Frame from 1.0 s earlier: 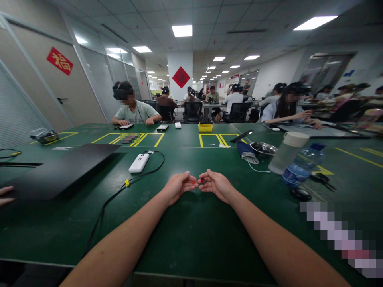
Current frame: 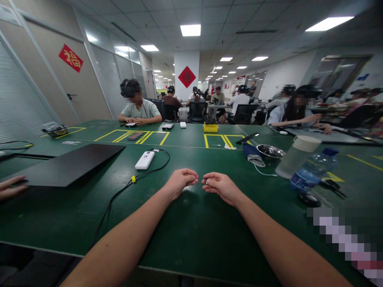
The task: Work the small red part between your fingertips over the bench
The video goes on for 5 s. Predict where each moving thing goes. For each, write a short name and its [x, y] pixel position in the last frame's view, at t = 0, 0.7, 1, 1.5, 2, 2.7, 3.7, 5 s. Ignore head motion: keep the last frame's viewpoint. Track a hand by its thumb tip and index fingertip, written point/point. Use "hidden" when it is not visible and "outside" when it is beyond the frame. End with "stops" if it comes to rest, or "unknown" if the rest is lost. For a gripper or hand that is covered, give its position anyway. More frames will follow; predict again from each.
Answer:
left hand: [197, 179]/[196, 175] [194, 171]/[201, 179] [195, 171]/[202, 179] [191, 168]/[198, 175] [200, 181]/[199, 179] [197, 178]/[199, 179] [202, 182]/[203, 182] [200, 180]/[201, 182]
right hand: [207, 181]/[205, 178] [216, 170]/[208, 176] [216, 170]/[208, 178] [213, 172]/[207, 178] [209, 180]/[208, 176] [211, 174]/[207, 177] [210, 178]/[208, 178] [214, 171]/[207, 179]

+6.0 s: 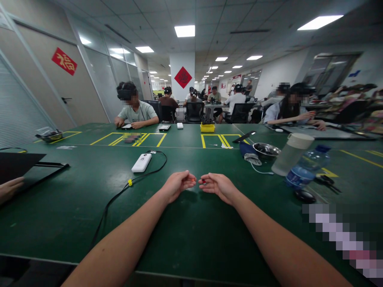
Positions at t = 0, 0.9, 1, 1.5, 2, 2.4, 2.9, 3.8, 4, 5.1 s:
left hand: [189, 172]/[195, 178] [192, 181]/[193, 178] [192, 181]/[193, 178] [195, 181]/[198, 181] [195, 180]/[196, 180] [191, 179]/[191, 177] [199, 187]/[199, 184] [191, 180]/[192, 176] [191, 181]/[192, 177] [194, 185]/[195, 180]
right hand: [208, 174]/[203, 178] [204, 181]/[203, 178] [204, 183]/[202, 180] [206, 179]/[204, 178] [206, 180]/[204, 179] [205, 183]/[203, 180] [206, 181]/[204, 177] [205, 183]/[203, 179] [206, 182]/[203, 178] [203, 183]/[202, 179]

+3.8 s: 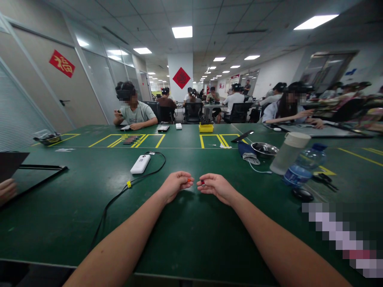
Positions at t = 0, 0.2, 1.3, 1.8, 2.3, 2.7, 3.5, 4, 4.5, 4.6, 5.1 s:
left hand: [190, 181]/[190, 177] [189, 181]/[191, 177] [193, 185]/[194, 180] [194, 185]/[194, 179] [193, 188]/[198, 180] [190, 185]/[194, 177] [192, 186]/[198, 179] [188, 182]/[193, 176] [192, 185]/[198, 180] [193, 187]/[199, 181] [189, 182]/[193, 177]

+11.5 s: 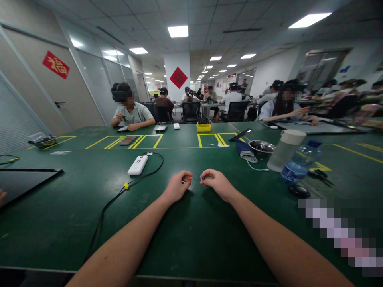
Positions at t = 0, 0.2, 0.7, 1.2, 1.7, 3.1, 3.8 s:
left hand: [190, 182]/[193, 176] [187, 180]/[190, 174] [184, 179]/[187, 177] [191, 182]/[192, 179] [186, 176]/[186, 172] [197, 189]/[196, 185] [198, 185]/[195, 186]
right hand: [202, 182]/[202, 177] [201, 183]/[201, 178] [201, 181]/[201, 177] [202, 180]/[203, 176] [199, 185]/[199, 182] [199, 181]/[195, 182] [199, 183]/[191, 178]

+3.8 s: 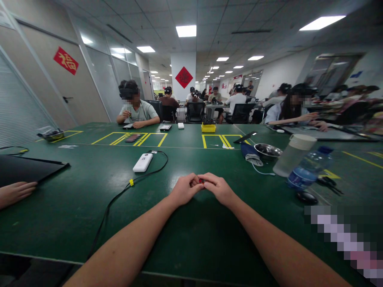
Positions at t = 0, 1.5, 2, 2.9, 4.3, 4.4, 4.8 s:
left hand: [204, 185]/[200, 186] [202, 183]/[204, 181] [202, 186]/[203, 179] [191, 175]/[192, 176] [197, 191]/[196, 189] [200, 189]/[199, 190] [150, 196]/[148, 199]
right hand: [205, 183]/[197, 178] [205, 183]/[200, 181] [205, 183]/[202, 172] [206, 183]/[202, 175] [206, 186]/[200, 181] stops

